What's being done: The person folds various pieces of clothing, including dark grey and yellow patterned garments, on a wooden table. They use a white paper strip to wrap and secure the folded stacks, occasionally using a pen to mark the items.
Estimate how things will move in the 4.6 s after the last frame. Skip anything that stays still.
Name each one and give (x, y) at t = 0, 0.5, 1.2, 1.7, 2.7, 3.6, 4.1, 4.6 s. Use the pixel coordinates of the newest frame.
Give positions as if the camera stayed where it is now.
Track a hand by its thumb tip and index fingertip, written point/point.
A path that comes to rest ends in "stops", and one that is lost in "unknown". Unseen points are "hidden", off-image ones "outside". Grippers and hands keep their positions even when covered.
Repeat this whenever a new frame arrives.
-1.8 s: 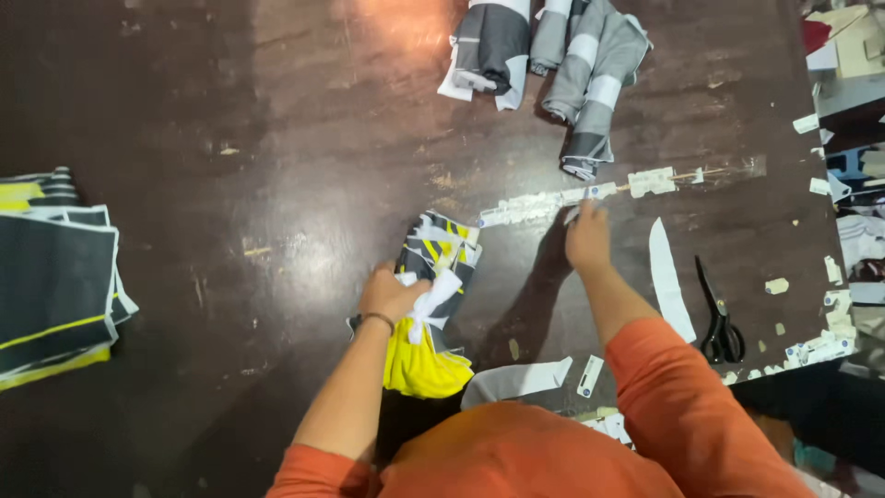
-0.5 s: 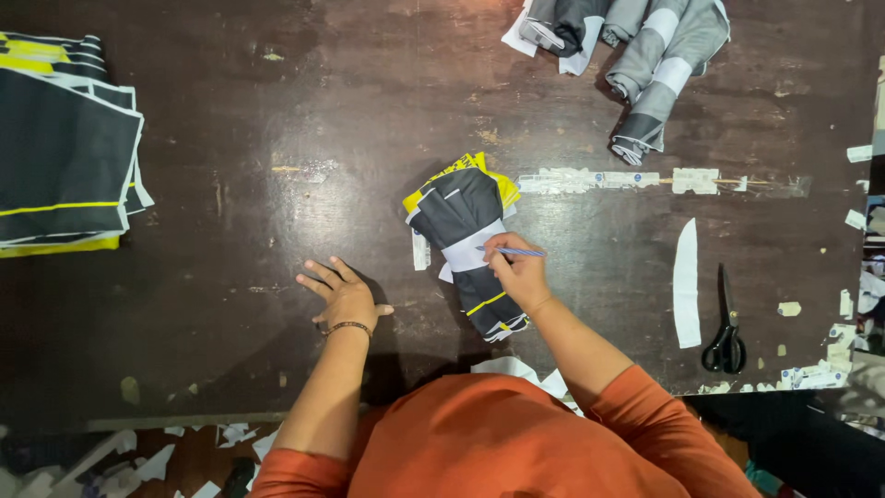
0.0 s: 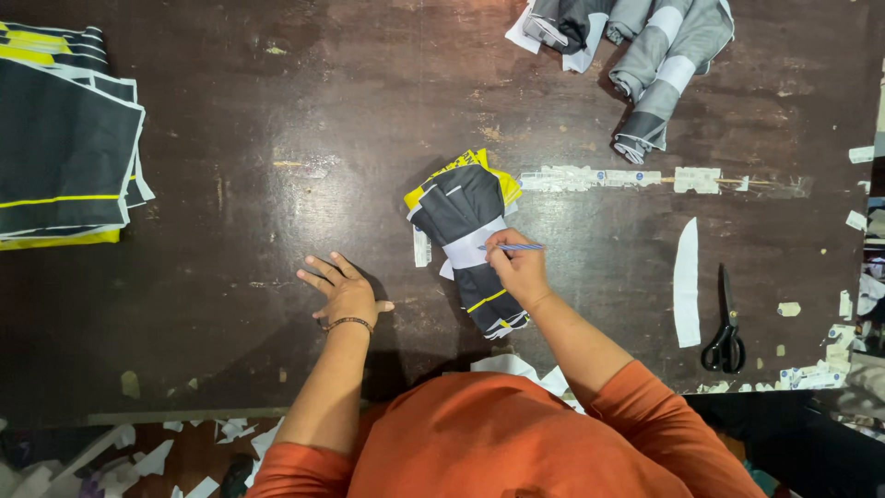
banded grey and yellow garment bundle: (467, 243) (467, 243) (467, 243) (473, 239) (492, 41) (443, 122) stops
blue pen: (516, 248) (523, 246) (535, 242) (537, 253) (602, 86) (510, 163) stops
right hand: (491, 247)/(487, 248) (499, 244)/(493, 245) (508, 242)/(502, 242) (506, 260)/(523, 233) (529, 94)/(546, 80) (478, 166)/(489, 144) (485, 172)/(491, 151) (483, 169)/(493, 150)

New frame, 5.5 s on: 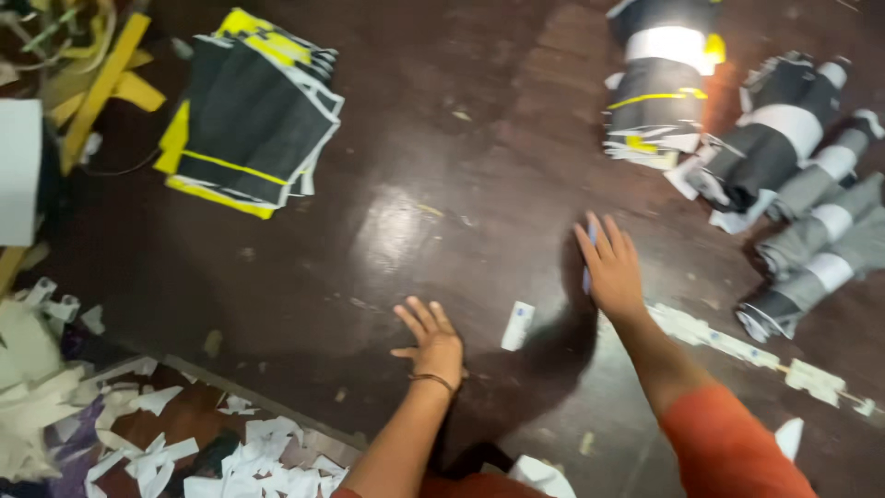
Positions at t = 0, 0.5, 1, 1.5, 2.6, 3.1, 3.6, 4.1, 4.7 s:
blue pen: (589, 257) (618, 344) (601, 363) (687, 414) (668, 426) stops
stack of grey and yellow fabric pieces: (252, 118) (269, 115) (359, 197) (554, 359) (565, 386) stops
left hand: (461, 380)/(433, 306) (233, 152)/(201, 132) (339, 240)/(325, 223) (526, 396)/(510, 367) (501, 430)/(486, 418) (504, 435)/(492, 424) (500, 434)/(491, 426) (497, 435)/(488, 421) (467, 451)/(461, 442)
right hand: (593, 250)/(577, 225) (624, 354)/(626, 317) (607, 373)/(614, 336) (670, 439)/(678, 403) (529, 448)/(547, 433) (524, 432)/(537, 424) (543, 425)/(545, 416) (534, 419)/(534, 408) outside/(617, 497)

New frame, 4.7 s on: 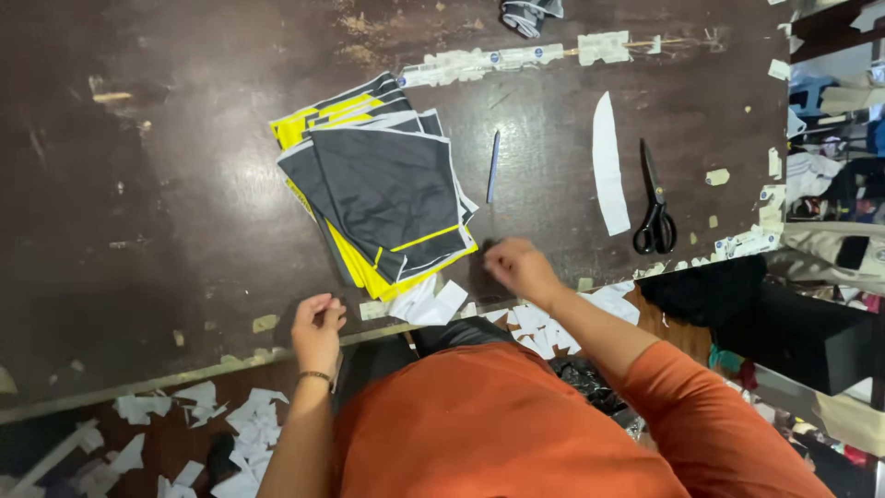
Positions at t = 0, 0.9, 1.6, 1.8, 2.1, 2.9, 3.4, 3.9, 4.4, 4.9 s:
stack of grey and yellow fabric pieces: (378, 191) (378, 191) (379, 192) (379, 198) (364, 200) (375, 193) (352, 198) (349, 200) (373, 185) (355, 184)
white paper strip: (426, 303) (520, 346) (578, 215) (535, 229) stops
left hand: (337, 302)/(331, 299) (329, 433)/(328, 427) (352, 267)/(325, 263) (375, 227)/(319, 232) (351, 242)/(325, 245) (339, 244)/(315, 236) (330, 240)/(287, 227) (327, 239)/(286, 212) (336, 208)/(344, 204) (362, 222)/(323, 206)
right hand: (483, 264)/(479, 255) (568, 392)/(571, 379) (606, 281)/(583, 269) (481, 264)/(459, 236) (434, 266)/(405, 237) (492, 219)/(483, 221) (421, 201)/(440, 202) (390, 215)/(405, 202) (339, 244)/(342, 213) (377, 189)/(393, 163)

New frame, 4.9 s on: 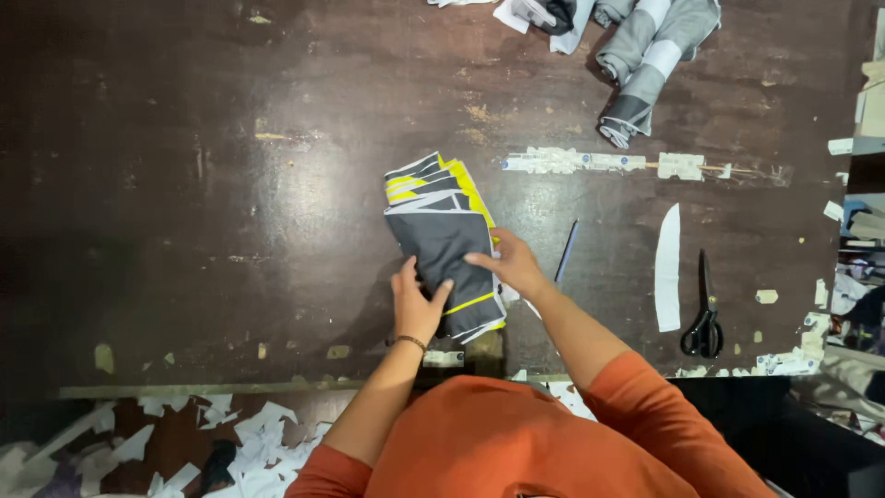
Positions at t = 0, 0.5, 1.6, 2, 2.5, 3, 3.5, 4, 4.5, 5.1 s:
stack of grey and yellow fabric pieces: (445, 249) (471, 240) (446, 253) (458, 244) (466, 287) (469, 294) (467, 293) (471, 294) (455, 281) (464, 291)
white paper strip: (509, 293) (585, 316) (447, 258) (467, 266) (457, 273) (471, 304) (470, 290) (479, 296) (469, 298) (467, 302)
left hand: (446, 284)/(412, 261) (541, 344)/(543, 308) (411, 274)/(410, 279) (439, 259)/(447, 251) (447, 285)/(444, 282) (456, 301)/(463, 298) (463, 288)/(468, 290) (466, 282)/(470, 294) (465, 296)/(468, 285) (454, 301)/(456, 300)
right hand: (469, 260)/(483, 238) (634, 313)/(619, 307) (493, 234)/(501, 222) (472, 247)/(468, 243) (486, 278)/(477, 270) (465, 299)/(466, 299) (479, 287)/(470, 271) (483, 281)/(478, 275) (481, 305)/(479, 300) (463, 295)/(462, 291)

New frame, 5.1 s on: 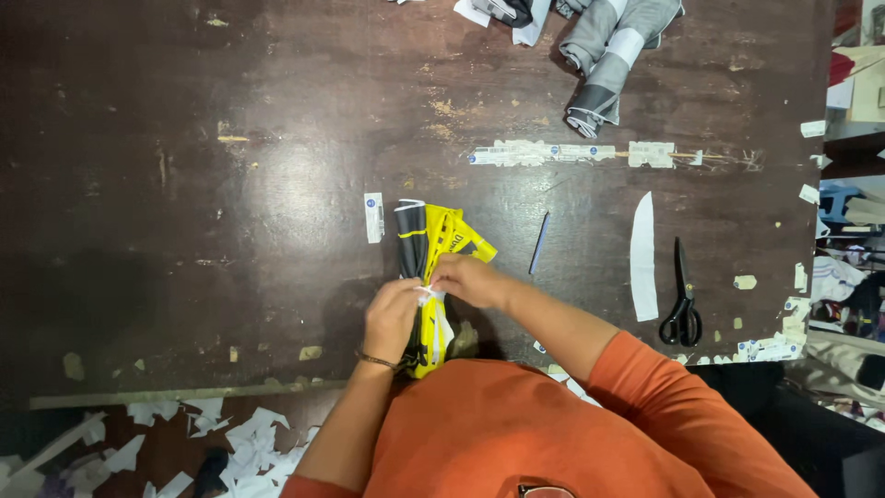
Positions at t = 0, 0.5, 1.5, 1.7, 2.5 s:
stack of grey and yellow fabric pieces: (431, 284) (433, 281) (447, 275) (450, 275) (450, 282)
white paper strip: (430, 293) (426, 284) (444, 275) stops
left hand: (421, 294)/(422, 293) (404, 284)/(399, 285) (441, 278)/(434, 285) (447, 279)/(440, 283) (446, 281)/(445, 288)
right hand: (432, 288)/(432, 283) (448, 293)/(454, 287) (464, 271)/(469, 273) (475, 283)/(479, 282) (448, 289)/(450, 262)

